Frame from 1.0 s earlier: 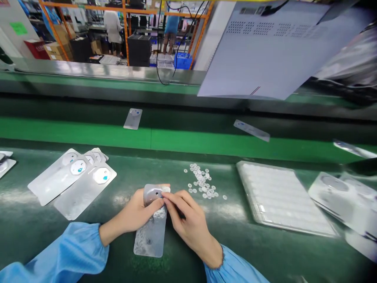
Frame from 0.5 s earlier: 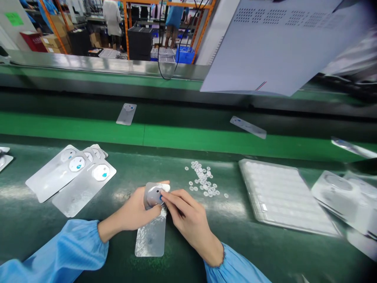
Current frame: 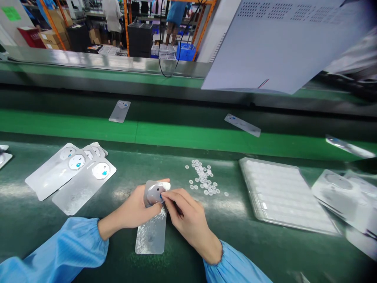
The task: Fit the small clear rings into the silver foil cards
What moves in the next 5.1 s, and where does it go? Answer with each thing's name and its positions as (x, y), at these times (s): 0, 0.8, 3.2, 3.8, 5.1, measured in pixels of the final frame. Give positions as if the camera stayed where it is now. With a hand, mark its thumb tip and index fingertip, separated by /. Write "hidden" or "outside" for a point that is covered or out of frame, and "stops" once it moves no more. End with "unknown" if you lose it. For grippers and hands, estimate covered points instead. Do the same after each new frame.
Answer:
silver foil card: (152, 218) (153, 214) (316, 176) stops
silver foil card: (120, 111) (120, 111) (114, 113) (146, 209) (148, 222)
left hand: (165, 205)/(170, 184) (165, 201)/(167, 182) (123, 126)/(120, 124) (154, 185)/(152, 171) (162, 202)/(168, 188)
right hand: (167, 198)/(161, 196) (168, 200)/(162, 198) (186, 189)/(177, 183) (156, 211)/(156, 216) (164, 202)/(157, 198)

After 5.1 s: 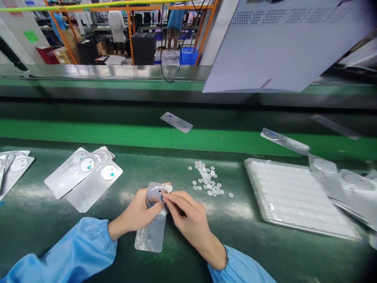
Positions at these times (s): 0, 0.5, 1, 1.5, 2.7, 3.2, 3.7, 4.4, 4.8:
silver foil card: (152, 218) (152, 218) (154, 220) (153, 217) (151, 211) (151, 212) (159, 213) (163, 226) (164, 226)
left hand: (166, 201)/(172, 188) (167, 201)/(172, 187) (163, 204)/(173, 193) (163, 200)/(170, 199) (160, 193)/(160, 175) (156, 195)/(163, 181) (163, 201)/(155, 174) (172, 215)/(177, 213) (171, 216)/(174, 192)
right hand: (168, 201)/(160, 197) (169, 200)/(163, 197) (169, 199)/(165, 198) (170, 200)/(164, 201) (301, 266)/(293, 253) unknown

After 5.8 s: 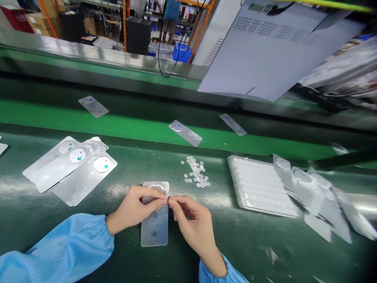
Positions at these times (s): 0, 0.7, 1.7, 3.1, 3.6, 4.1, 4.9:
silver foil card: (155, 215) (153, 218) (156, 218) (89, 111) stops
silver foil card: (94, 106) (94, 106) (94, 106) hidden (63, 172) (67, 171) (67, 171)
silver foil card: (186, 133) (186, 133) (186, 133) (186, 133) (134, 123) (126, 142) (144, 208)
small clear ring: (168, 200) (165, 205) (160, 196) hidden hidden hidden hidden
left hand: (166, 201)/(168, 201) (165, 206)/(168, 201) (165, 207)/(152, 166) unknown
right hand: (169, 201)/(165, 205) (165, 203)/(166, 212) (162, 198)/(163, 207) unknown

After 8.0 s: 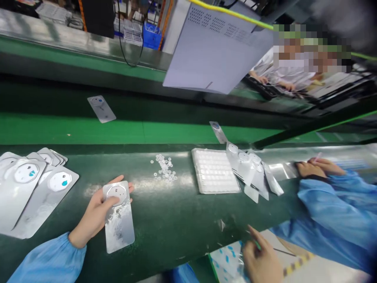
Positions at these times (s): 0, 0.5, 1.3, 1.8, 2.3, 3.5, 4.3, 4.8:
silver foil card: (118, 216) (112, 223) (122, 225) (123, 234) (120, 232) (113, 232) (110, 210) (38, 105)
silver foil card: (101, 108) (101, 108) (101, 108) (101, 108) (101, 108) (101, 108) (101, 108) (103, 153)
small clear ring: hidden hidden (149, 211) (134, 206) (133, 205) (132, 209) hidden hidden
left hand: (123, 194)/(123, 176) (121, 199)/(121, 177) (126, 198)/(122, 179) (136, 211)/(140, 197) (135, 206)/(137, 202) (129, 201)/(132, 183) (124, 177)/(113, 160) unknown
right hand: (238, 231)/(237, 229) (177, 216)/(172, 207) (150, 210)/(143, 208) (136, 203)/(142, 197) (132, 207)/(136, 208) (129, 208)/(144, 212) (136, 203)/(135, 204) unknown

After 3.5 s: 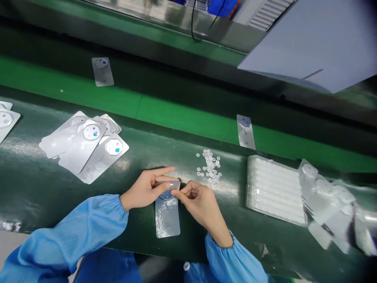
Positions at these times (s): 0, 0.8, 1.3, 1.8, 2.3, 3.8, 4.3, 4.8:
silver foil card: (167, 208) (169, 187) (139, 55) stops
silver foil card: (103, 72) (103, 72) (135, 124) (164, 171) (164, 197) (163, 196) (208, 217) (364, 217)
silver foil card: (246, 132) (246, 132) (246, 132) (246, 132) (246, 132) (246, 132) (246, 132) (183, 105)
left hand: (173, 184)/(175, 167) (175, 159)/(164, 139) unknown
right hand: (171, 190)/(182, 199) (179, 189)/(171, 188) unknown

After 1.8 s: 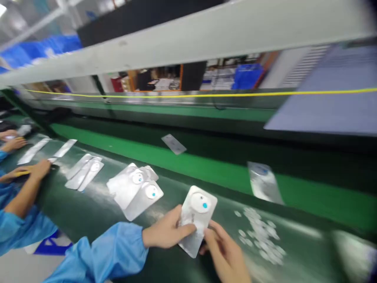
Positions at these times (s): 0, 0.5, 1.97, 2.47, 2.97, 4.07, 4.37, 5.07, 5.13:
silver foil card: (196, 221) (198, 254) (197, 255) outside hidden outside stops
silver foil card: (265, 183) (265, 183) (265, 183) (265, 183) (211, 163) (208, 228) (204, 227) stops
left hand: (195, 221)/(193, 207) (209, 234)/(206, 219) (206, 230)/(204, 214) (269, 272)/(244, 233) (227, 157)/(203, 147) (219, 241)/(217, 248) (218, 246)/(218, 253) (217, 249)/(225, 250) (217, 249)/(226, 249)

